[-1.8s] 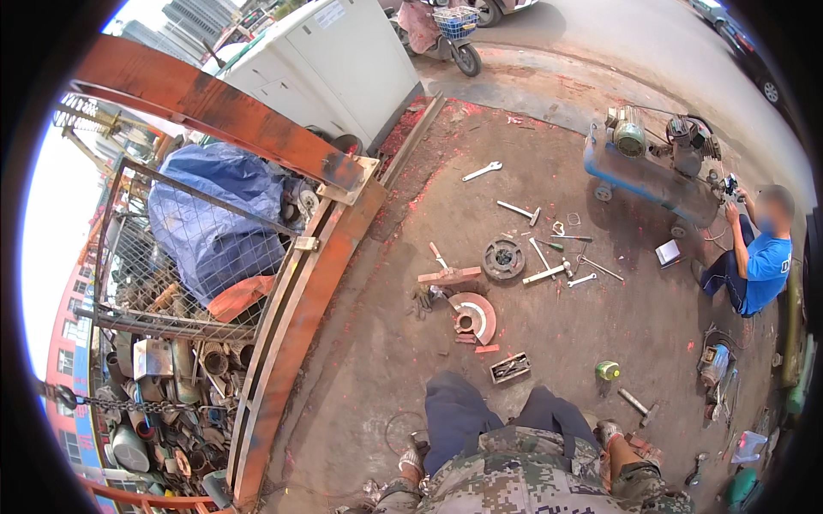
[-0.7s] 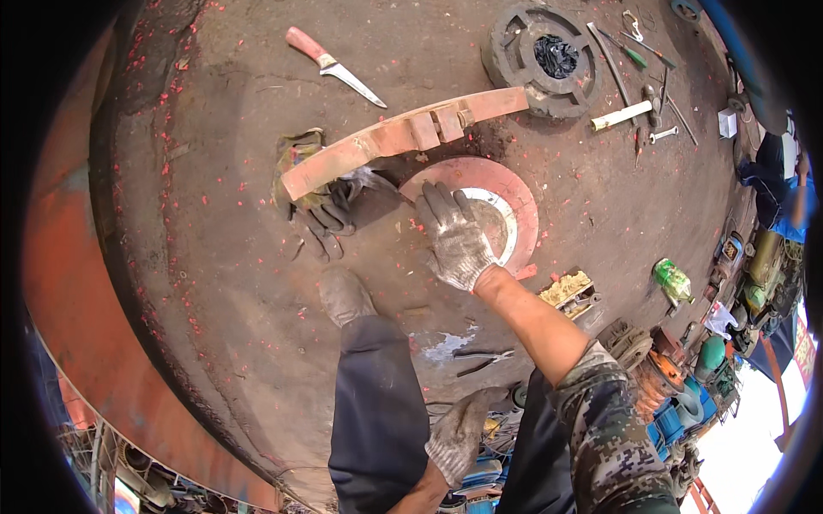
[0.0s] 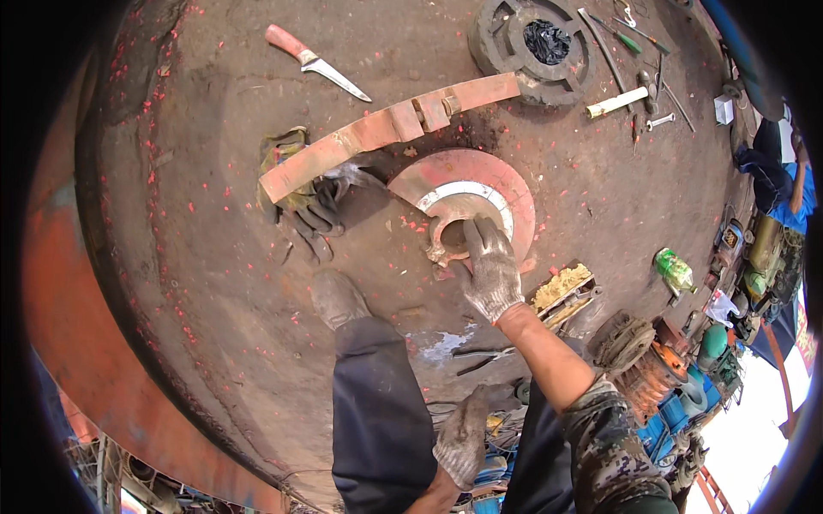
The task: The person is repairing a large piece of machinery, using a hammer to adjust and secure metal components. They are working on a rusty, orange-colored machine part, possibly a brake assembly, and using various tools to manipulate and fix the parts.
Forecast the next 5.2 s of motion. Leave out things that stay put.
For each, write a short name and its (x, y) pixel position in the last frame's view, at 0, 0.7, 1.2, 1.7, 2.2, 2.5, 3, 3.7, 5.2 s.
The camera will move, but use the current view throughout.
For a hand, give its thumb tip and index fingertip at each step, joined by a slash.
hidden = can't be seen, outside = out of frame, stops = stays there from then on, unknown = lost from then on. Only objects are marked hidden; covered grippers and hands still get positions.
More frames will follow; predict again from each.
red semicircular metal counterweight with white arc label: (469, 203) (466, 205) (466, 205) (503, 197) (515, 193) (515, 194) (498, 254) (518, 240) (530, 208)
left hand: (477, 399)/(490, 394) (487, 405)/(497, 398) (490, 398)/(505, 399) (497, 389)/(510, 386) (504, 382)/(523, 381) (498, 385)/(517, 379) (508, 398)/(505, 373) (506, 368)/(515, 357) (522, 378)/(537, 373)
right hand: (456, 264)/(465, 234) (444, 268)/(450, 248) (437, 262)/(447, 246) (546, 268)/(539, 223) (542, 217)/(525, 203) (547, 223)/(531, 209) (524, 290)/(520, 267) (528, 286)/(525, 250) (572, 233)/(561, 217)

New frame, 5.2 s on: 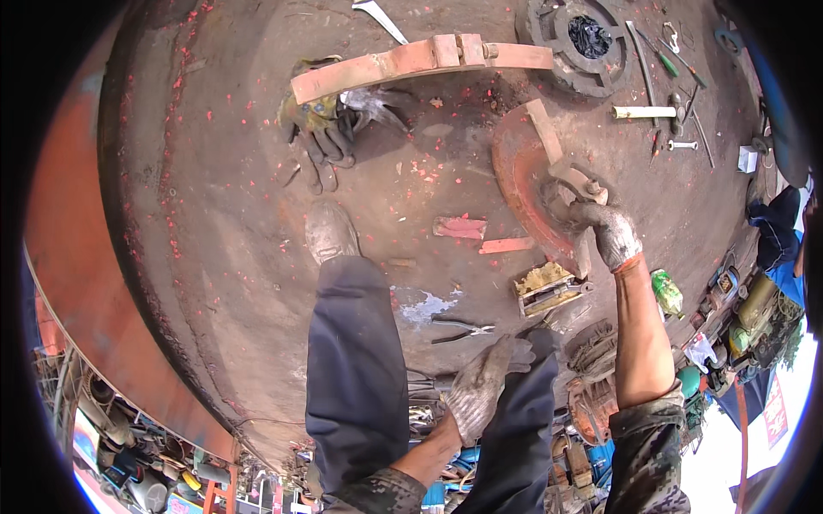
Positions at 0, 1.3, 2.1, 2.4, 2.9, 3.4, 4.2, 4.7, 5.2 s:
red semicircular metal counterweight with white arc label: (543, 182) (544, 213) (541, 256) (543, 345) (578, 349) (596, 320) (600, 320) (598, 317) (595, 295)
small yellowish metal toolbox with sockets: (548, 289) (548, 289) (548, 289) (548, 289) (548, 289) (548, 289) (549, 276) (559, 179) (589, 202)
left hand: (503, 346)/(518, 348) (506, 355)/(521, 355) (473, 316)/(482, 314) (478, 314)/(493, 316) (514, 329)/(500, 328) (482, 331)/(466, 318) (518, 265)/(516, 257) (551, 161)/(552, 145) (610, 409)/(591, 401)
right hand: (578, 216)/(571, 200) (578, 231)/(576, 214) (553, 289)/(560, 264) (555, 378)/(566, 349) (582, 370)/(590, 350) (602, 335)/(605, 321) (601, 334)/(604, 323) (594, 329)/(596, 321) (580, 318)/(571, 317)

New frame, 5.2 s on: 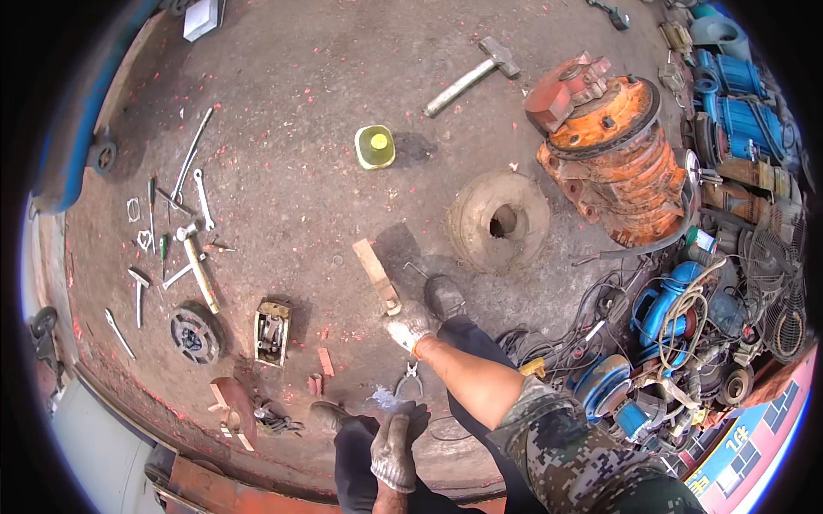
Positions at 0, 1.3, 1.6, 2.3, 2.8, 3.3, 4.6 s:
red semicircular metal counterweight with white arc label: (378, 276) (380, 286) (432, 300) (524, 318) (581, 310) (588, 299) (598, 291)
left hand: (394, 415)/(406, 403) (388, 330)/(395, 331) (413, 325)/(418, 342) (456, 317)/(453, 313) (661, 131)/(657, 123) (656, 130)/(654, 125) (662, 137)/(657, 128)
right hand: (384, 318)/(390, 318) (383, 325)/(392, 311) (412, 338)/(418, 329) (515, 331)/(522, 318) (580, 318)/(576, 309) (589, 308)/(584, 302) (600, 303)/(593, 298)

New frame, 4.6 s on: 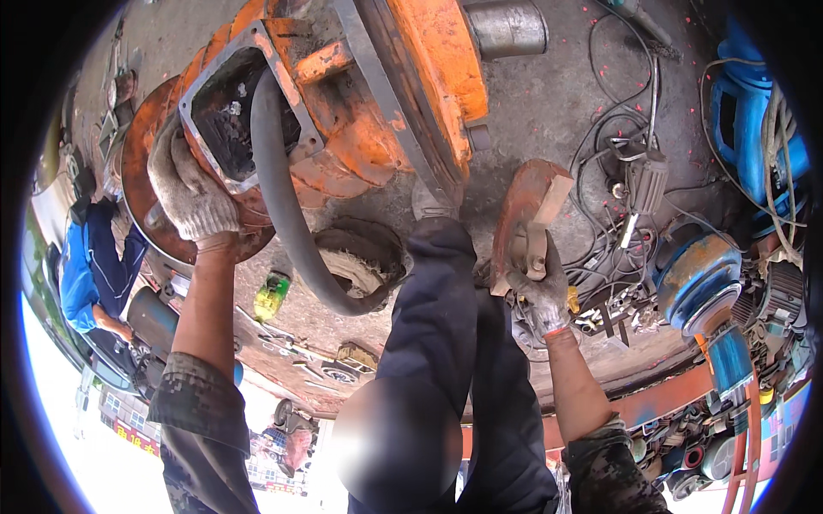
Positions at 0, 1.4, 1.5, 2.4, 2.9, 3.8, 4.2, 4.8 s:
red semicircular metal counterweight with white arc label: (530, 225) (537, 205) (538, 202) (538, 214) (535, 217) (534, 214) (528, 213) (527, 223)
left hand: (177, 143)/(176, 125) (172, 119)/(152, 98) (173, 125)/(149, 104) (161, 131)/(139, 111) (169, 140)/(146, 115) (159, 131)/(138, 112) (169, 128)/(150, 107) (166, 131)/(153, 102)
right hand: (511, 272)/(537, 231) (554, 203)/(543, 188) (557, 201)/(547, 185) (558, 205)/(552, 188) (548, 233)/(542, 205) (551, 241)/(549, 227) (545, 237)/(548, 228) (525, 274)/(522, 246)

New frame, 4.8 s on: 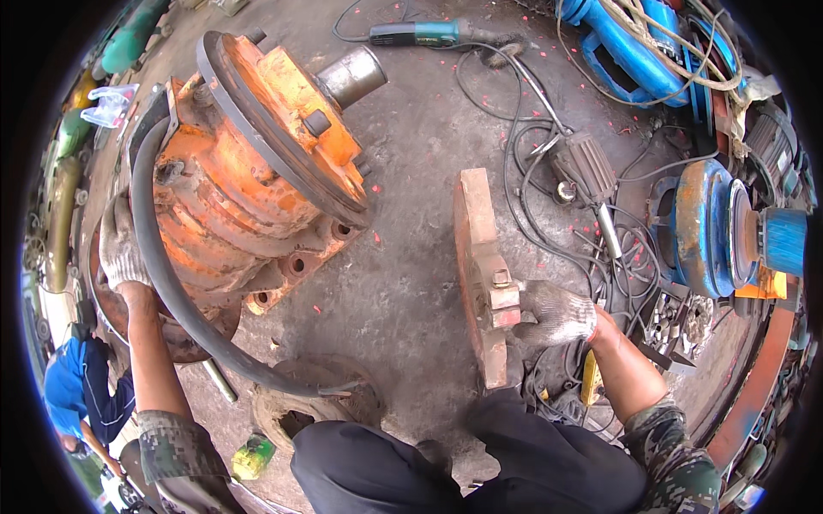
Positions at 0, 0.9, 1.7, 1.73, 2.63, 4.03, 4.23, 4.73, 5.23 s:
red semicircular metal counterweight with white arc label: (486, 279) (475, 270) (462, 265) (462, 264) (471, 269) (470, 251) (482, 275) (475, 182) (406, 64)
left hand: (134, 228)/(128, 197) (135, 229)/(125, 200) (141, 221)/(144, 210) (140, 220)/(144, 209) (84, 286)/(115, 267) (463, 345)/(472, 351) (468, 371)/(501, 376) (463, 302)/(494, 306) (433, 188)/(463, 185)
right hand: (514, 339)/(495, 310) (485, 224)/(493, 179) (470, 217)/(491, 189) (466, 216)/(487, 187) (472, 216)/(489, 216) (446, 163)/(444, 197) (451, 188)/(444, 212) (465, 101)/(466, 121) (375, 14)/(380, 21)

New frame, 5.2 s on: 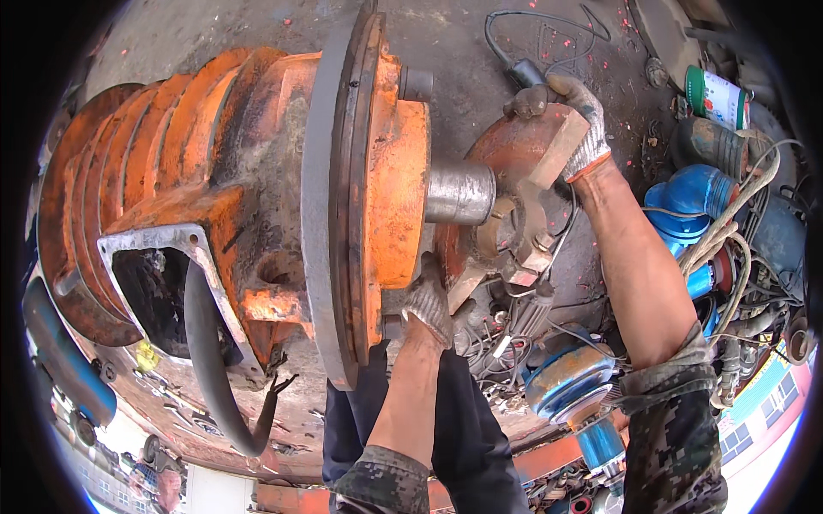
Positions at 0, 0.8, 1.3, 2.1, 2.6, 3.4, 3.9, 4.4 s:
red semicircular metal counterweight with white arc label: (509, 206) (509, 165) (503, 165) (492, 173) (486, 180) (486, 180) hidden hidden
left hand: (424, 252)/(446, 253) (430, 246)/(454, 244) (436, 247)/(459, 243) (434, 252)/(458, 250) (385, 329)/(411, 318) (299, 462)/(293, 452) (157, 272)/(134, 270) (137, 280)/(142, 277)
right hand: (552, 76)/(545, 103) (517, 50)/(511, 72) (496, 45)/(491, 65) (542, 85)/(496, 84) (523, 191)/(490, 190) (531, 381)/(532, 369) (543, 394)/(544, 395) (546, 419)/(547, 417)

